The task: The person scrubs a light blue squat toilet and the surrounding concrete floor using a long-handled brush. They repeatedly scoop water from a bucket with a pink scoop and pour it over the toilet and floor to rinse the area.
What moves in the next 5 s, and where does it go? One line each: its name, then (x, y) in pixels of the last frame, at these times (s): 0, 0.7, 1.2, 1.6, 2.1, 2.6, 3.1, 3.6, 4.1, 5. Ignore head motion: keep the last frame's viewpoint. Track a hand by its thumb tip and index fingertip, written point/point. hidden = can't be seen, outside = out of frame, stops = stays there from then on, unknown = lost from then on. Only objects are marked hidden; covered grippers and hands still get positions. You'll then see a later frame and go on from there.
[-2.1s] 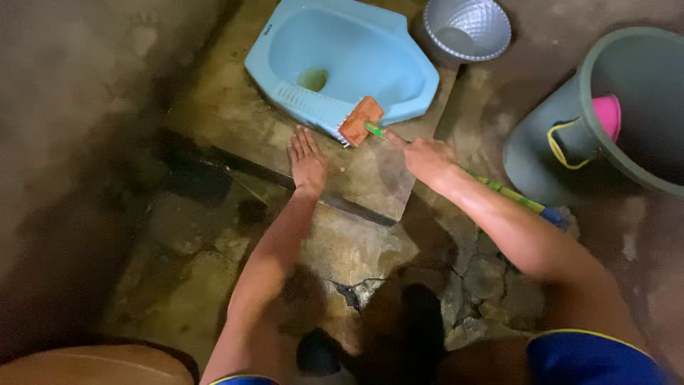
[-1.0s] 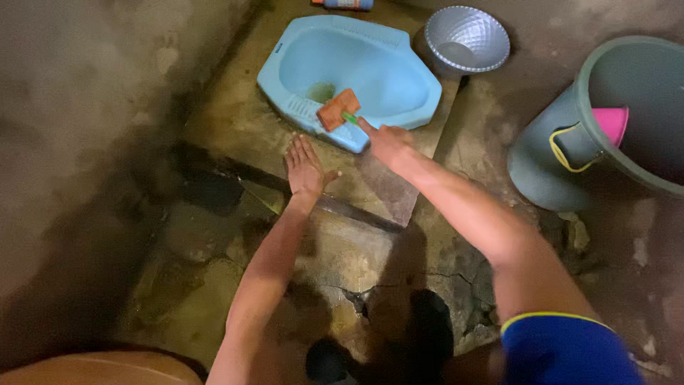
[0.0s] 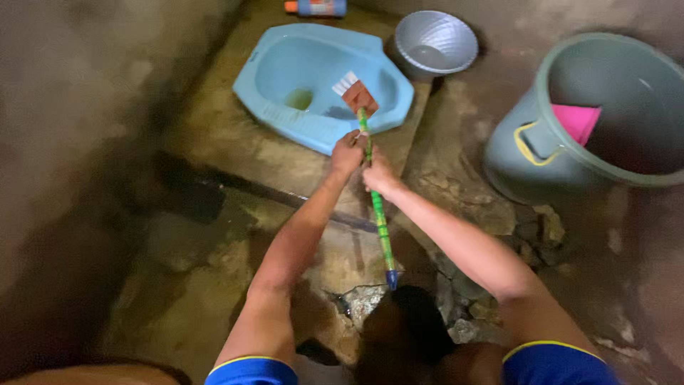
long-handled scrub brush with orange head and green handle: (366, 134) (362, 139) (355, 139) (348, 137) (349, 128) (348, 144) stops
pink plastic water scoop: (576, 122) (576, 122) (576, 122) (576, 122) (576, 122) (576, 122) (576, 122) (566, 145) (554, 124) (552, 156)
left hand: (364, 137)/(361, 135) (360, 146)/(364, 134) (350, 143)/(350, 134) (350, 142)/(346, 133) (356, 130)/(347, 118) (512, 94)/(517, 75) (535, 133)/(538, 117) (527, 152)/(518, 134) (503, 128)/(496, 126) (494, 132)/(490, 135)
right hand: (364, 167)/(362, 151) (360, 181)/(370, 149) (350, 181)/(359, 150) (353, 173)/(364, 140) (372, 156)/(381, 117) (545, 103)/(546, 83) (568, 152)/(573, 149) (554, 139)/(547, 135) (533, 145)/(543, 158) (512, 179)/(515, 184)

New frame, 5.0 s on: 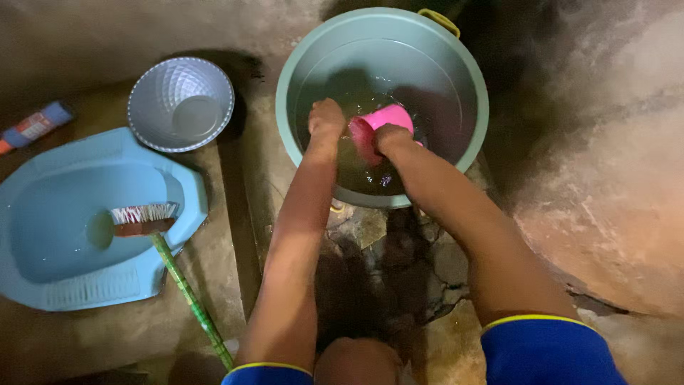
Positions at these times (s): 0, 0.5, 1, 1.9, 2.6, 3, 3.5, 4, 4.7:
pink plastic water scoop: (381, 130) (350, 136) (303, 129) (10, 381) outside outside outside outside outside
left hand: (332, 109)/(332, 111) (329, 115)/(320, 91) (227, 193)/(193, 159) (164, 290)/(118, 287) (148, 297)/(96, 302) (141, 291)/(100, 291) (153, 296)/(102, 296) (158, 308)/(109, 308) (127, 320)/(91, 321)
right hand: (374, 150)/(382, 151) (353, 131)/(358, 141) (347, 101)/(351, 113) (152, 253)/(182, 251) (69, 276)/(102, 269) (61, 281)/(94, 269) (62, 302)/(91, 282) (72, 326)/(90, 305) (39, 344)/(48, 330)

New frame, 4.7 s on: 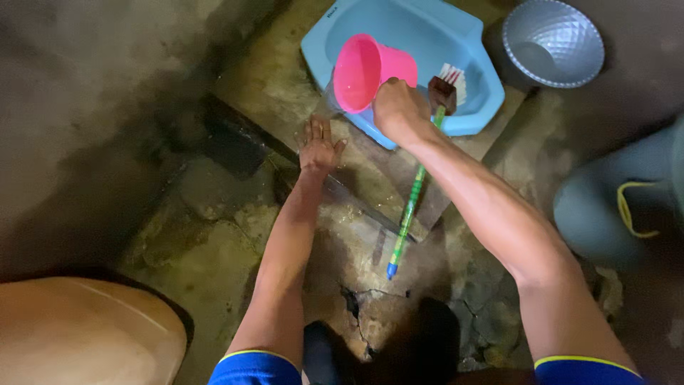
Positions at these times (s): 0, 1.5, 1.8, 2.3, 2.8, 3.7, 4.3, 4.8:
pink plastic water scoop: (372, 74) (449, 99) (512, 120) (529, 129) (517, 134) (495, 157) (499, 154) (507, 122)
left hand: (345, 141)/(325, 118) (424, 164)/(407, 145) (443, 173)/(432, 134) (439, 165)/(436, 142) (440, 166)/(438, 137) (439, 198)/(438, 152) (440, 216)/(435, 156) (440, 180)/(443, 144)
right hand: (388, 103)/(388, 101) (469, 129)/(487, 132) (522, 151)/(537, 156) (534, 160)/(536, 159) (528, 164)/(528, 161) (505, 191)/(508, 179) (494, 201)/(504, 183) (511, 181)/(522, 168)

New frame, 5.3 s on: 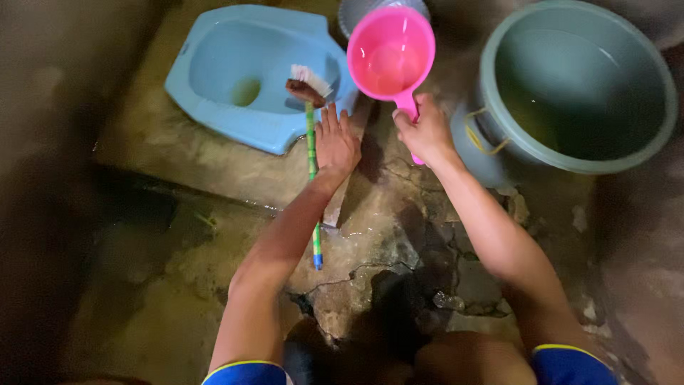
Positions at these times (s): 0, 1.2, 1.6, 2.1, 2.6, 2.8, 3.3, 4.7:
long-handled scrub brush with orange head and green handle: (311, 130) (311, 130) (311, 130) (311, 130) (315, 114) (328, 102) (369, 113) (372, 104)
pink plastic water scoop: (391, 57) (501, 107) (532, 117) stops
left hand: (354, 138)/(341, 109) (445, 121)/(446, 92) (422, 124)/(421, 97) (316, 149)/(301, 135) (319, 145)/(313, 133) (336, 149)/(324, 129) (332, 139)/(318, 112) (322, 157)/(316, 127)
right hand: (399, 113)/(408, 108) (515, 118)/(516, 115) (488, 91)/(494, 86) (327, 149)/(329, 146) (316, 138)/(320, 132) (329, 129)/(331, 123) (367, 132)/(370, 127) (376, 120)/(381, 120)

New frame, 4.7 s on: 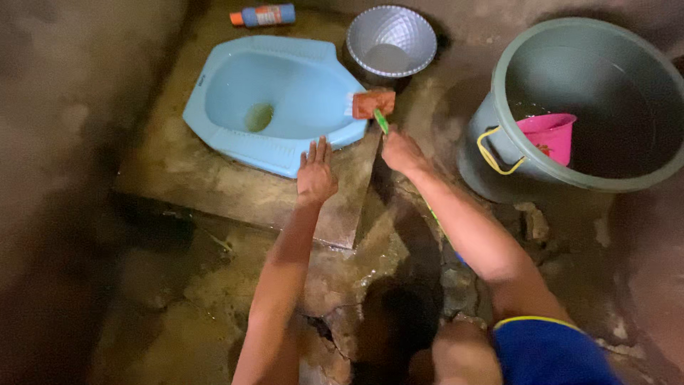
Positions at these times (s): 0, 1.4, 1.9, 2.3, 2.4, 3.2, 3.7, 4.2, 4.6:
long-handled scrub brush with orange head and green handle: (382, 121) (360, 204) (368, 178) (391, 188) (392, 183) (390, 188) (360, 174) (357, 190) (367, 165)
left hand: (332, 173)/(325, 142) (318, 210)/(295, 179) (336, 209)/(320, 180) (353, 209)/(328, 172) (351, 210)/(328, 173) (334, 221)/(324, 174) (336, 223)/(312, 176) stops
right hand: (385, 135)/(390, 134) (385, 216)/(380, 200) (389, 185)/(390, 182) (415, 200)/(413, 195) (415, 194)/(414, 190) (410, 191)/(405, 178) (380, 184)/(361, 157) (380, 210)/(357, 179) (393, 175)/(374, 154)

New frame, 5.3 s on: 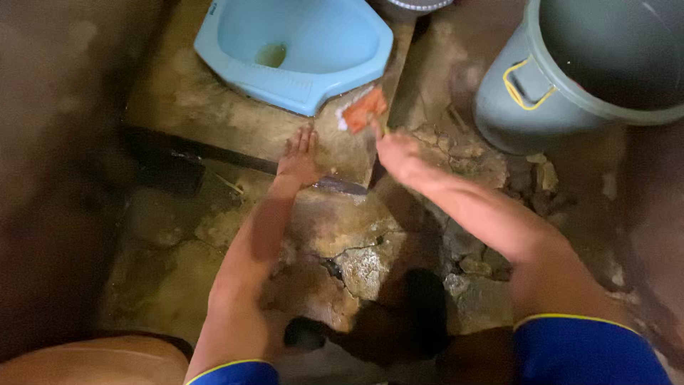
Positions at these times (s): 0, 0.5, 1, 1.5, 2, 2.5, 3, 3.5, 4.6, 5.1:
long-handled scrub brush with orange head and green handle: (374, 122) (352, 145) (342, 152) (347, 168) (298, 144) (309, 142) (316, 152) (286, 142) (285, 133) (282, 137)
left hand: (335, 173)/(312, 131) (318, 177)/(298, 136) (304, 171)/(293, 135) (275, 184)/(270, 151) (266, 186)/(258, 154) (269, 184)/(261, 148) (271, 187)/(262, 147) (275, 187)/(256, 149) (280, 163)/(246, 143) (271, 160)/(227, 147)
right hand: (398, 146)/(380, 117) (368, 162)/(352, 135) (365, 173)/(341, 144) (379, 179)/(344, 159) (325, 153)/(294, 136) (336, 148)/(307, 135) (348, 165)/(315, 145) (315, 152)/(276, 132) (312, 149)/(283, 127) (313, 152)/(281, 133)

